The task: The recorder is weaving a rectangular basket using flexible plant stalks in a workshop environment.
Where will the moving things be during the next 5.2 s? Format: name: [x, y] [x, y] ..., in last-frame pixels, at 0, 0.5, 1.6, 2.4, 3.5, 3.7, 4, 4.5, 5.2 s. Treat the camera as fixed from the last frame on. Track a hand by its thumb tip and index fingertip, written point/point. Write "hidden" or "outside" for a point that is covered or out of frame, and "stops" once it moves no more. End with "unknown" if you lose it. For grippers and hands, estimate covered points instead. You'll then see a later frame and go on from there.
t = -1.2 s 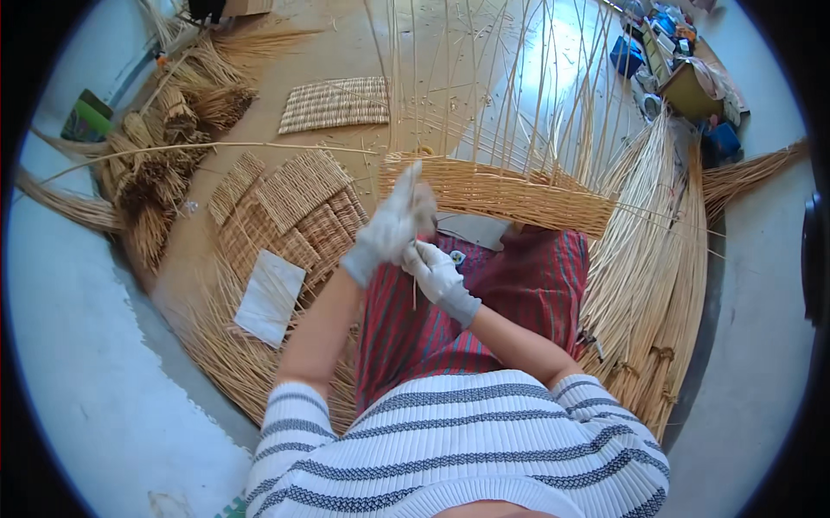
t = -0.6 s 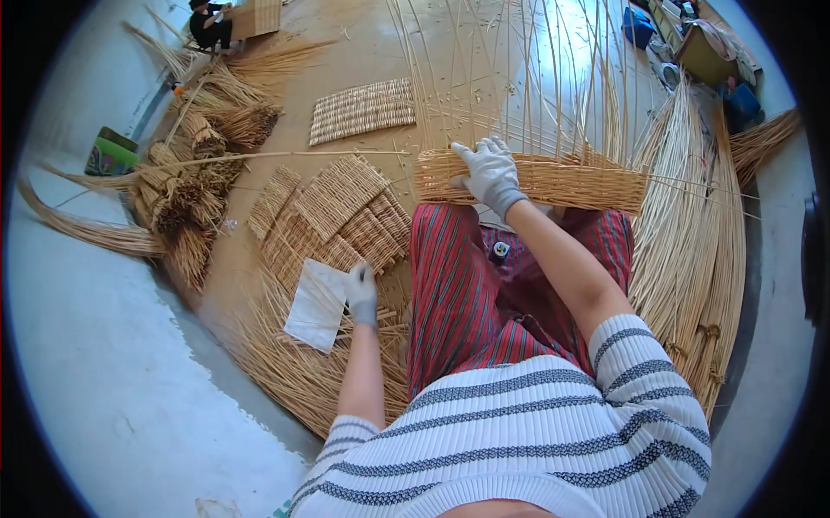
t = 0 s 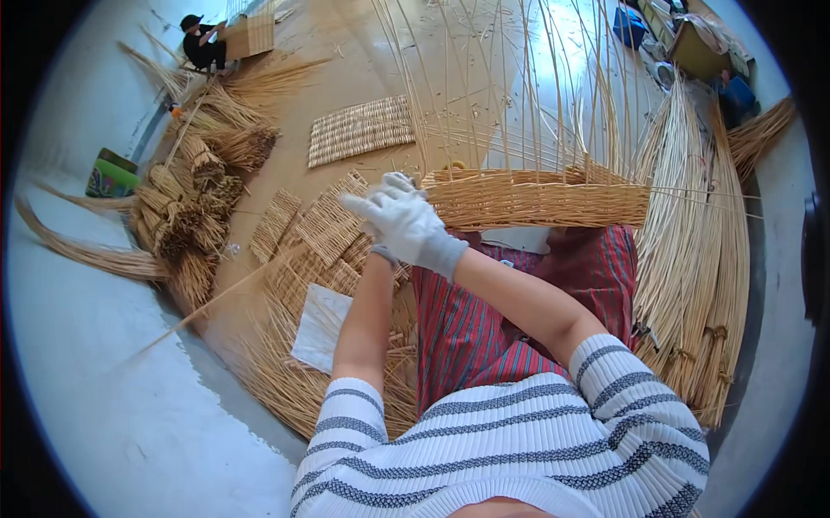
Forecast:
long weaving stalk: [246, 280] hidden hidden [436, 157] [325, 155] [292, 150] [254, 146] [258, 158] [292, 150]
left hand: [413, 189]/[407, 177] [412, 186]/[426, 177] [495, 201]/[490, 161] [502, 171]/[502, 165] [452, 150]/[457, 139] [390, 199]/[395, 193] [394, 187]/[401, 187] [423, 201]/[414, 197] [402, 208]/[394, 203]
right hand: [384, 225]/[359, 207] [446, 197]/[440, 190] [500, 121]/[489, 87] [488, 140]/[481, 136] [480, 170]/[494, 159] [471, 155]/[479, 110] [424, 193]/[443, 179] [433, 184]/[450, 178] [458, 184]/[444, 171]

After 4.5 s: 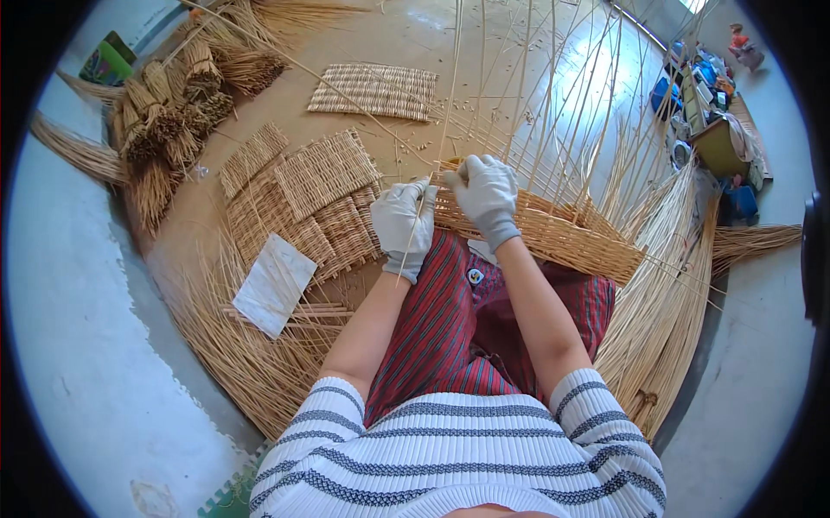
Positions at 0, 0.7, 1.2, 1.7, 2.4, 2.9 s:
rectangular woven basket: [534, 225] [533, 224] [541, 223] [549, 226] [587, 277] [584, 287]
long weaving stalk: [315, 78] [374, 87] [374, 87] [434, 81] [705, 416] [701, 426]
left hand: [435, 191]/[425, 183] [403, 188]/[396, 180] [414, 203]/[419, 214] [473, 183]/[456, 153] [634, 331]/[637, 326] [629, 338]/[631, 331]
right hand: [448, 176]/[466, 176] [474, 186]/[464, 168] [498, 191]/[474, 170] [479, 194]/[479, 166] [635, 353]/[664, 336] [638, 356]/[649, 363]

